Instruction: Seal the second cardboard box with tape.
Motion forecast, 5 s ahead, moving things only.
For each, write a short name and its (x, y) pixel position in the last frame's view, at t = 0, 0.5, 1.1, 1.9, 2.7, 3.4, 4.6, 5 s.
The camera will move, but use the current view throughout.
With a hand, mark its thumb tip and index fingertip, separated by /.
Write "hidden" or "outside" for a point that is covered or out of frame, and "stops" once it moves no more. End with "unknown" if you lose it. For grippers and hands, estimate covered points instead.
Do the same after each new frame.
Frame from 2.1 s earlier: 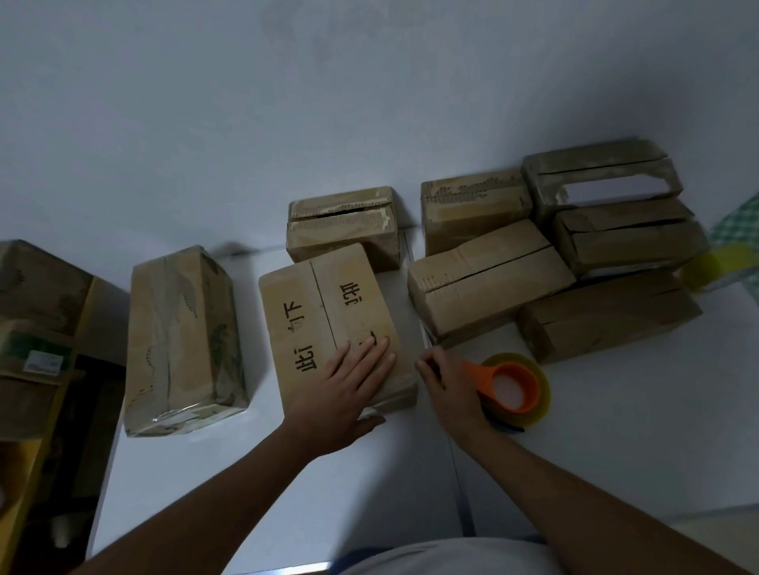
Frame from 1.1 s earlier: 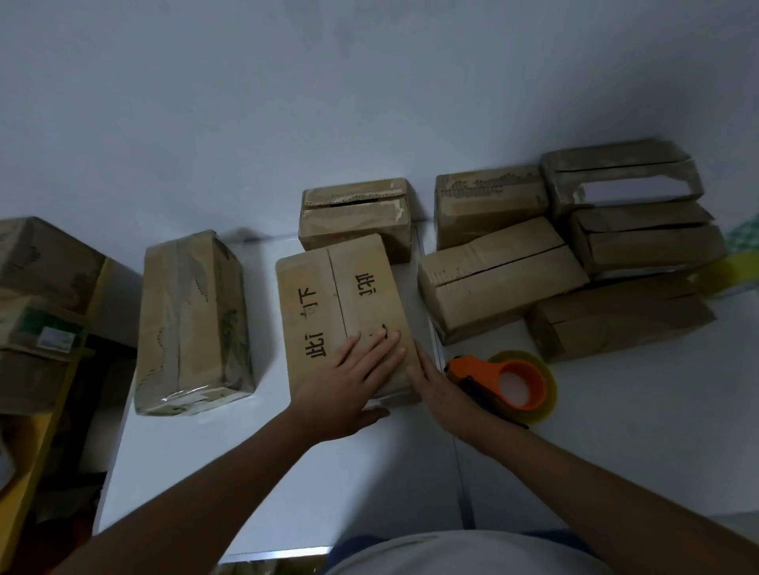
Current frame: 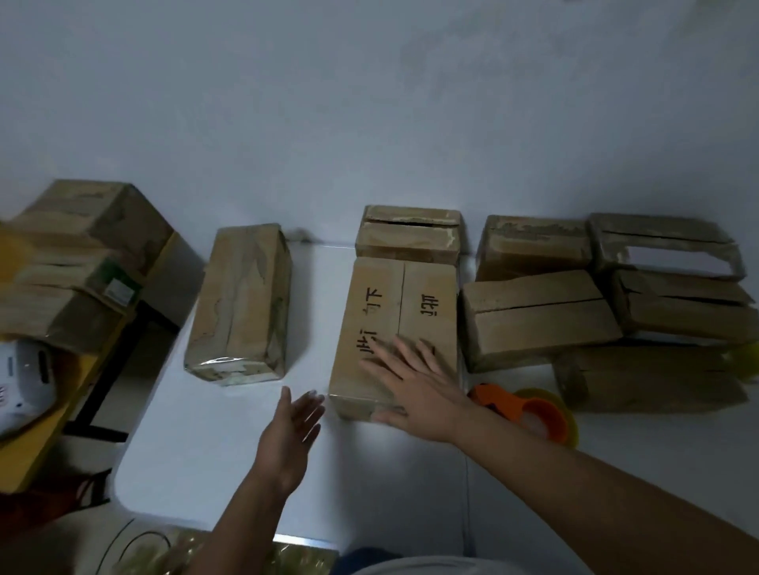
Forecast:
long taped cardboard box: (241, 305) (241, 305) (241, 305) (241, 305) (241, 305) (241, 305) (240, 288) (235, 279)
left hand: (290, 390)/(320, 395) (315, 393)/(321, 395) (326, 386)/(331, 388) (339, 410)/(337, 377) (300, 374)/(302, 359) (340, 416)/(344, 370) (252, 350)/(254, 305) (278, 321)/(273, 290)
right hand: (372, 411)/(363, 355) (379, 414)/(367, 364) (378, 410)/(365, 360) (377, 409)/(365, 360) (377, 407)/(366, 359) (379, 409)/(366, 361) (423, 355)/(432, 319) (413, 345)/(432, 313)

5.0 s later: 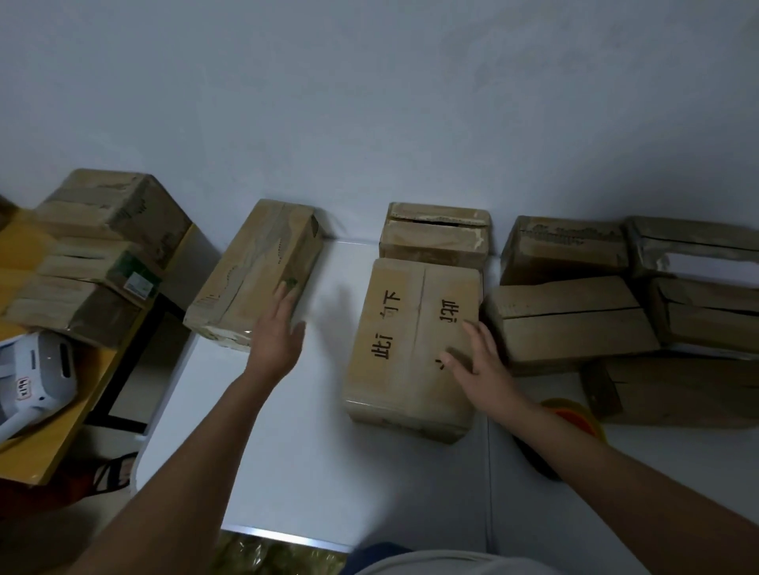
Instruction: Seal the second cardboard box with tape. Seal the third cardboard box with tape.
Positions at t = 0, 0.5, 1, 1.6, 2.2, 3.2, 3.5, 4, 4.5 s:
large cardboard box with Chinese characters: (416, 347) (307, 364) (268, 397) (224, 402) stops
small cardboard box with worn top seam: (436, 235) (436, 235) (436, 235) (436, 235) (439, 234) (431, 357) (431, 358) (458, 381) (461, 392)
orange and blue tape dispenser: (562, 434) (562, 434) (562, 434) (562, 434) (562, 434) (562, 434) (551, 431) (561, 426) (571, 381)
left hand: (301, 322)/(295, 289) (398, 330)/(390, 297) (381, 383)/(372, 374) (386, 318)/(386, 303) (401, 234)/(390, 230) (407, 354)/(393, 316) (412, 348)/(410, 318) (435, 381)/(426, 340) (437, 386)/(428, 356)
right hand: (440, 352)/(459, 318) (463, 387)/(457, 360) (506, 399)/(497, 385) (491, 321)/(484, 310) (473, 245)/(475, 247) (505, 391)/(501, 378) (524, 426)/(548, 430) (566, 438)/(568, 438) (595, 368)/(586, 386)

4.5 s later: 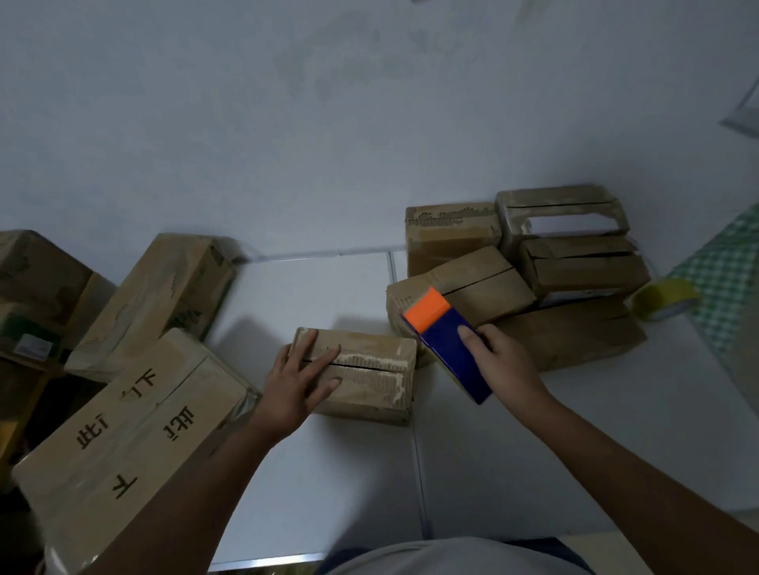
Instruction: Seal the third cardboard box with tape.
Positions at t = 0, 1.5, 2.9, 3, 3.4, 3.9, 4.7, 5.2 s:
small cardboard box with worn top seam: (353, 376) (368, 407) (368, 407) (368, 407) (369, 405) (368, 403) (387, 396) (363, 372)
orange and blue tape dispenser: (451, 344) (400, 381) (407, 383) (404, 383) (401, 385) (400, 385) (496, 417) (446, 407)
left hand: (338, 377)/(334, 351) (343, 343)/(357, 355) (285, 355)/(288, 360) (286, 354)/(289, 359) (317, 372)/(320, 378) (319, 350)/(329, 345) (338, 350)/(339, 349) (355, 354)/(350, 319)
right hand: (460, 326)/(461, 345) (389, 350)/(415, 373) (387, 353)/(425, 369) (382, 355)/(420, 370) (378, 359)/(417, 371) (377, 358)/(414, 370) (468, 394)/(498, 408) (425, 384)/(460, 404)

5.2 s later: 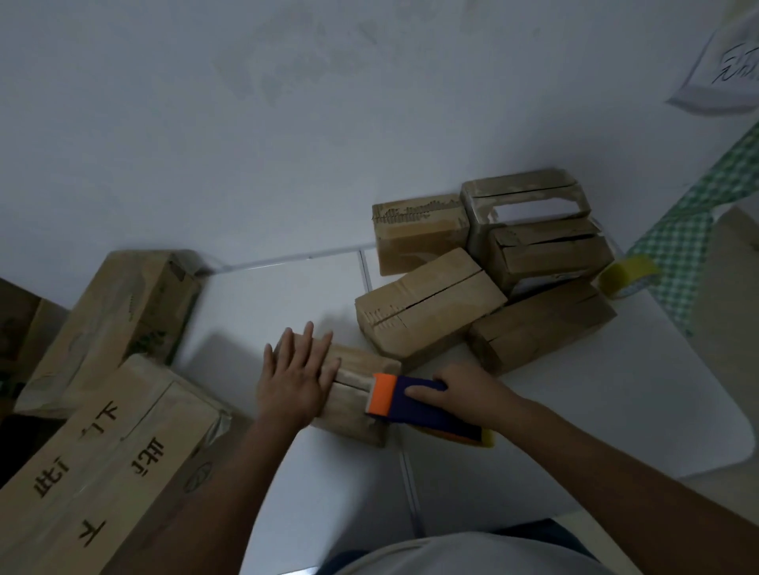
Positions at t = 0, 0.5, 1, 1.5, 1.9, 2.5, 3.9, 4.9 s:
small cardboard box with worn top seam: (336, 387) (321, 379) (325, 379) (330, 381) (329, 380) (333, 370) (330, 374) (353, 373)
orange and blue tape dispenser: (427, 407) (441, 413) (456, 423) (468, 429) (444, 426) (455, 398) (445, 411) (454, 377)
left hand: (330, 364)/(323, 327) (323, 358)/(312, 323) (373, 384)/(364, 346) (377, 387)/(367, 347) (393, 392)/(375, 354) (353, 441)/(361, 376) (329, 446)/(355, 384) (368, 369)/(373, 351)
right hand: (404, 388)/(440, 403) (421, 392)/(449, 404) (442, 406)/(471, 421) (452, 409)/(472, 415) (425, 406)/(443, 405) (443, 412)/(450, 379) (433, 378)/(438, 380) (465, 361)/(470, 380)

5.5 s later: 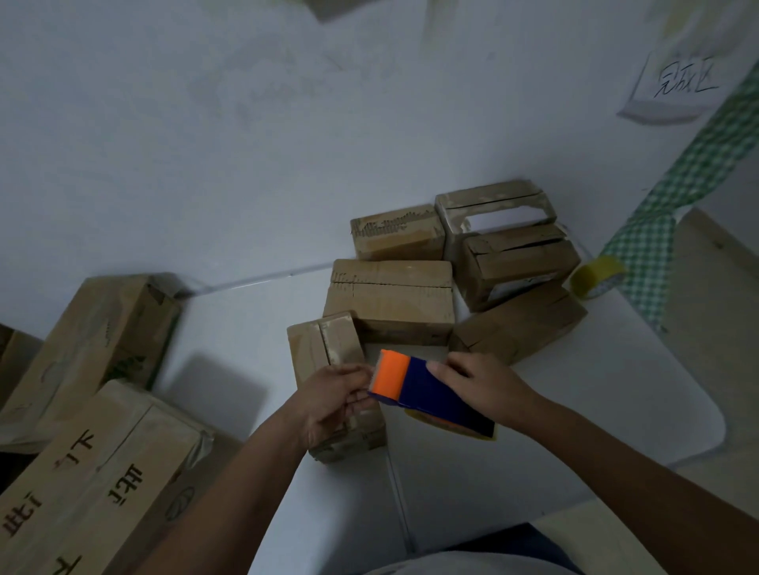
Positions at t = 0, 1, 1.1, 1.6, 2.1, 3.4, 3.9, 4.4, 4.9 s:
small cardboard box with worn top seam: (337, 384) (337, 384) (337, 384) (337, 384) (321, 384) (324, 379) (322, 381) (313, 383) (311, 384)
orange and blue tape dispenser: (433, 394) (446, 411) (448, 409) (441, 410) (417, 430) (449, 432) (448, 429) (427, 411) (441, 402)
left hand: (374, 376)/(385, 378) (284, 448)/(292, 446) (285, 450)/(293, 448) (293, 453)/(301, 451) (286, 437)/(279, 447) (356, 416)/(368, 381) (361, 417)/(366, 414) (360, 410)/(364, 407) (359, 409)/(363, 404)
right hand: (427, 358)/(441, 386) (415, 393)/(453, 393) (416, 394)/(452, 393) (407, 396)/(445, 396) (390, 412)/(424, 414) (426, 417)/(462, 423) (426, 418)/(456, 413) (404, 396)/(438, 403) (395, 407)/(391, 386)

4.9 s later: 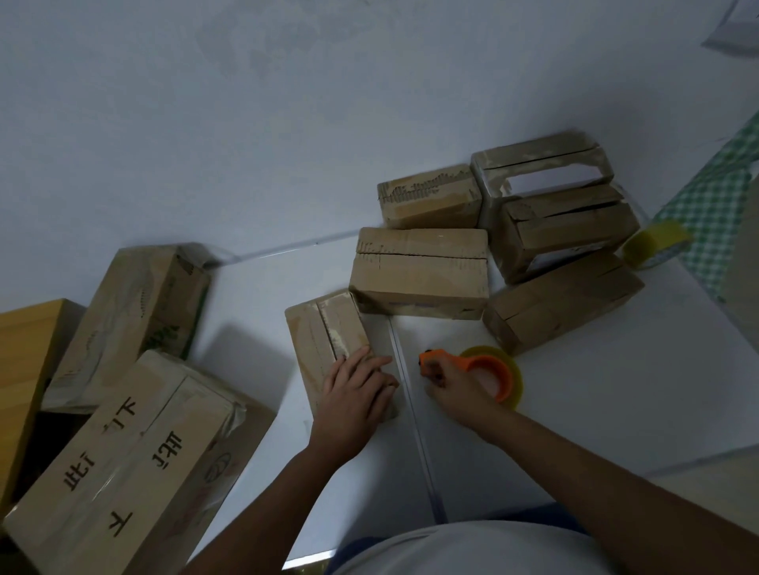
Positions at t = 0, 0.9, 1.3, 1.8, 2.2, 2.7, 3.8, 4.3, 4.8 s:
left hand: (389, 385)/(393, 380) (387, 406)/(374, 360) (385, 421)/(378, 368) (385, 418)/(378, 364) (385, 423)/(376, 367) (384, 420)/(376, 366) (381, 433)/(380, 369) (288, 391)/(293, 381) (299, 438)/(310, 439)
right hand: (425, 384)/(421, 361) (418, 391)/(417, 402) (418, 390)/(416, 398) (411, 379)/(411, 393) (391, 379)/(393, 390) (390, 389)/(392, 368) (375, 417)/(380, 382) (348, 423)/(339, 379) (332, 429)/(317, 383)

